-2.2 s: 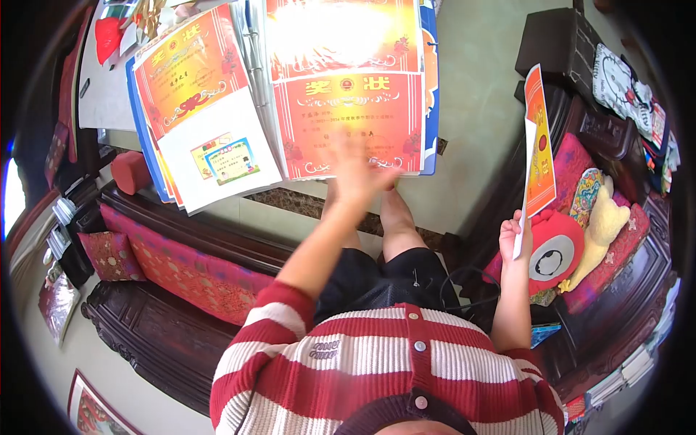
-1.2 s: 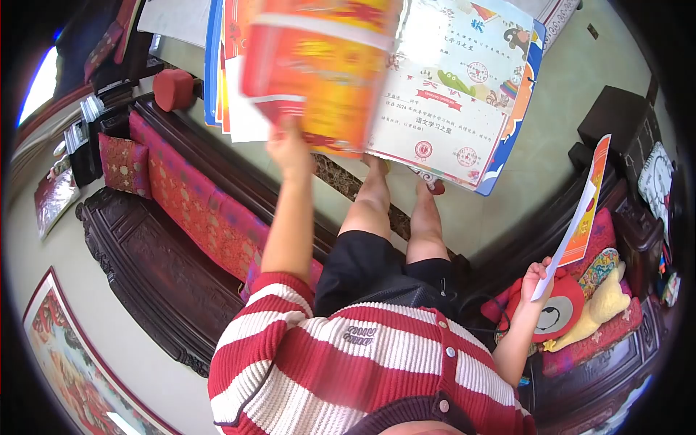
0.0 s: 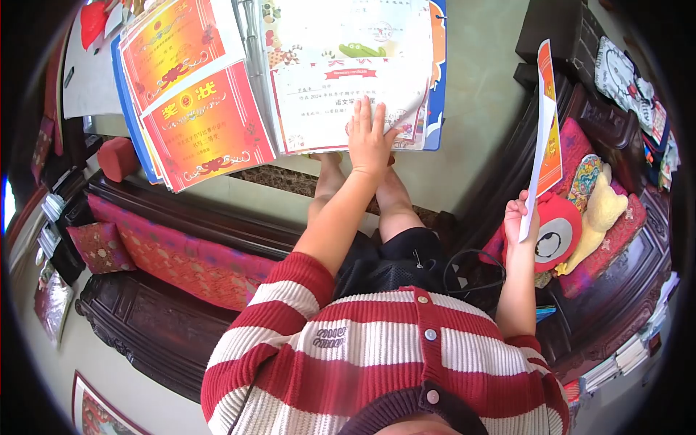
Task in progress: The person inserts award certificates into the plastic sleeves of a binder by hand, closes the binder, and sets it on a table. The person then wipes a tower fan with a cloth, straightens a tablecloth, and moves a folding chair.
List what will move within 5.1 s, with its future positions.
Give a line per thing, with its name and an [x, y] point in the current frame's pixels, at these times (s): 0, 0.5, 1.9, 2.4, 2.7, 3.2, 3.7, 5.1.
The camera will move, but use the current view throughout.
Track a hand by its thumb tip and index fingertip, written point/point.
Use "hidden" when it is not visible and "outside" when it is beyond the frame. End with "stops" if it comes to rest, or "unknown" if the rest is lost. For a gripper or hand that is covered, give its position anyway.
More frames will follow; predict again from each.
blue ring binder with plastic sleeves: [266, 76] [269, 75] [261, 58] [263, 68] [263, 68] [267, 62] [260, 60] [250, 63]
red and yellow award certificate: [546, 130] [540, 127] [528, 102] [535, 112] [537, 121] [535, 117] [532, 113] [528, 106]
left hand: [395, 132]/[383, 106] [362, 147]/[362, 135] [371, 137]/[341, 97] [402, 132]/[386, 98] [340, 122]/[332, 109] [179, 169]/[167, 182] [407, 144]/[384, 95] [286, 133]/[289, 125]
right hand: [534, 195]/[532, 191] [532, 195]/[529, 190] [527, 177]/[527, 168] [528, 187]/[527, 180] [527, 194]/[527, 184] [530, 189]/[528, 181] [528, 185]/[526, 181] [524, 178]/[522, 172]

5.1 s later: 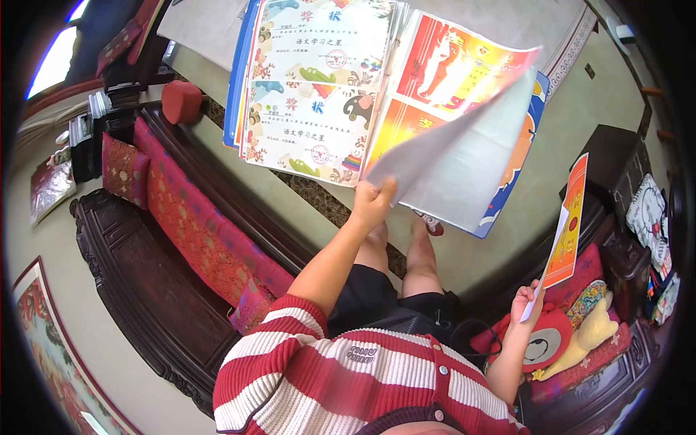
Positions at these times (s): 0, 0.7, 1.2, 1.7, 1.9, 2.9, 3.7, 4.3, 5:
blue ring binder with plastic sleeves: [381, 100] [384, 98] [383, 101] [378, 104] [383, 101] [385, 111] stops
red and yellow award certificate: [567, 228] [566, 222] [561, 218] [564, 212] [557, 216] [533, 211] [558, 279] [555, 299] [552, 309]
left hand: [392, 178]/[395, 172] [386, 174]/[395, 179] [262, 157]/[254, 150] [313, 150]/[283, 135] [450, 201]/[446, 158] [504, 248]/[515, 228] [527, 269]/[528, 273] [495, 262]/[501, 234] [452, 209]/[462, 195]
right hand: [543, 284]/[543, 279] [544, 282]/[545, 277] [540, 278]/[541, 273] [538, 278]/[541, 268] [536, 281]/[539, 271] [555, 270]/[556, 263] [566, 251]/[557, 228] [580, 236]/[578, 234] [575, 250]/[575, 244]

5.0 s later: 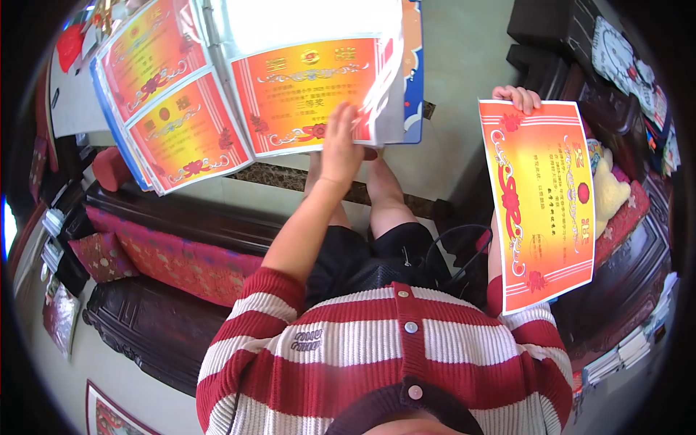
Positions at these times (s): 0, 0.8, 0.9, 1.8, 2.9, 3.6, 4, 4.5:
blue ring binder with plastic sleeves: [234, 74] [248, 69] [250, 68] [254, 60] [237, 64] stops
red and yellow award certificate: [542, 202] [524, 216] [522, 218] [481, 115] outside outside outside outside
left hand: [356, 130]/[357, 109] [341, 130]/[338, 136] [338, 131]/[338, 135] [159, 189]/[160, 189] [202, 25]/[180, 32] [204, 24]/[203, 30] [197, 27]/[194, 35] [188, 30]/[150, 31]
right hand: [543, 117]/[540, 109] [532, 136]/[529, 122] [530, 137]/[527, 123] [436, 51]/[427, 47] [409, 14]/[407, 13] [413, 12]/[410, 12] [418, 16]/[415, 14] [420, 25]/[418, 22]

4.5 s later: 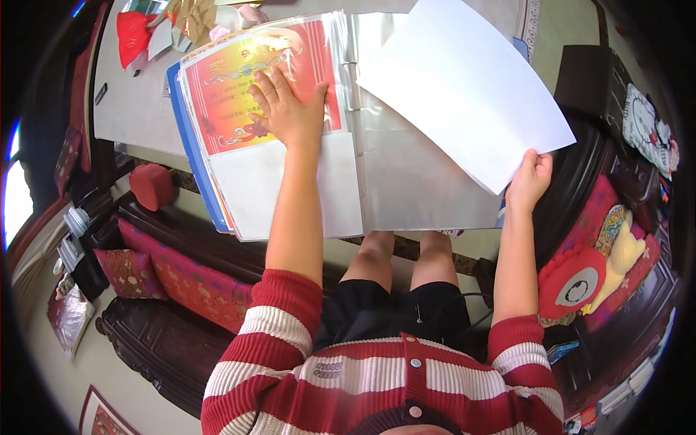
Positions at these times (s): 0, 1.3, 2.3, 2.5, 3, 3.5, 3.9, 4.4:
blue ring binder with plastic sleeves: [350, 130] [352, 133] [382, 166] [411, 181] [373, 140] [374, 143] [368, 140] [371, 139]
red and yellow award certificate: [465, 92] [491, 111] [561, 136] [592, 159] [615, 175] [596, 154] [586, 136] [576, 126]
left hand: [323, 86]/[274, 69] [263, 135]/[213, 138] [406, 164]/[410, 128] [540, 241]/[555, 208] [428, 120]/[380, 98] [434, 106]/[394, 86] [423, 78]/[384, 59] [423, 80]/[402, 64]
right hand: [533, 149]/[530, 144] [538, 175]/[537, 169] [568, 198]/[566, 189] [583, 216]/[583, 205] [590, 219]/[589, 216] [581, 203]/[579, 202] [575, 195]/[570, 188] [570, 189]/[566, 181]

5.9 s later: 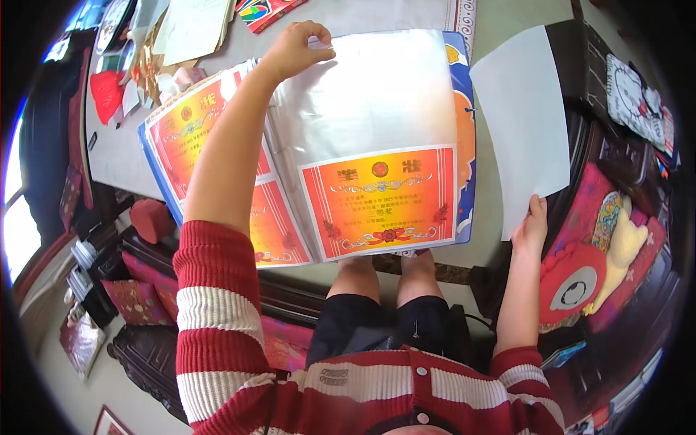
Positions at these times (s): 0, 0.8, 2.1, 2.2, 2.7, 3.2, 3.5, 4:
blue ring binder with plastic sleeves: [299, 163] [299, 149] [298, 156] [298, 156] [286, 144] [281, 139] stops
red and yellow award certificate: [524, 125] [520, 139] [398, 124] [399, 122] [421, 88] [369, 8] [360, 8] [314, 17]
left hand: [326, 54]/[326, 41] [330, 67]/[345, 42] [342, 56]/[338, 48] [340, 57]/[342, 50] [334, 65]/[341, 56] [322, 65]/[328, 59] [312, 71]/[320, 63] [315, 60]/[314, 51]
right hand: [536, 194]/[530, 187] [516, 209]/[514, 201] [408, 165]/[413, 148] [413, 114]/[415, 92] [489, 53]/[483, 55] outside outside outside

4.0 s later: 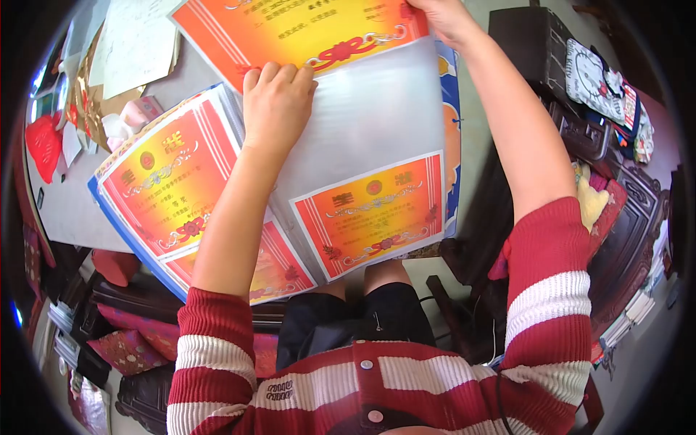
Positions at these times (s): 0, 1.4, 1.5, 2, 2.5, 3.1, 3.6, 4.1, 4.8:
blue ring binder with plastic sleeves: [281, 185] [302, 179] [302, 179] [280, 187] [283, 189] [286, 191] [287, 194] [296, 206] [286, 210]
red and yellow award certificate: [304, 27] [299, 27] [298, 28] [333, 43] [339, 58] [346, 74] [346, 99] [350, 123] [348, 119]
left hand: [310, 83]/[309, 73] [366, 46]/[361, 46] [364, 43]/[359, 40] [309, 58]/[304, 55] unknown
right hand: outside [396, 2]/outside [405, 11]/[394, 10] [420, 17]/[416, 15] unknown

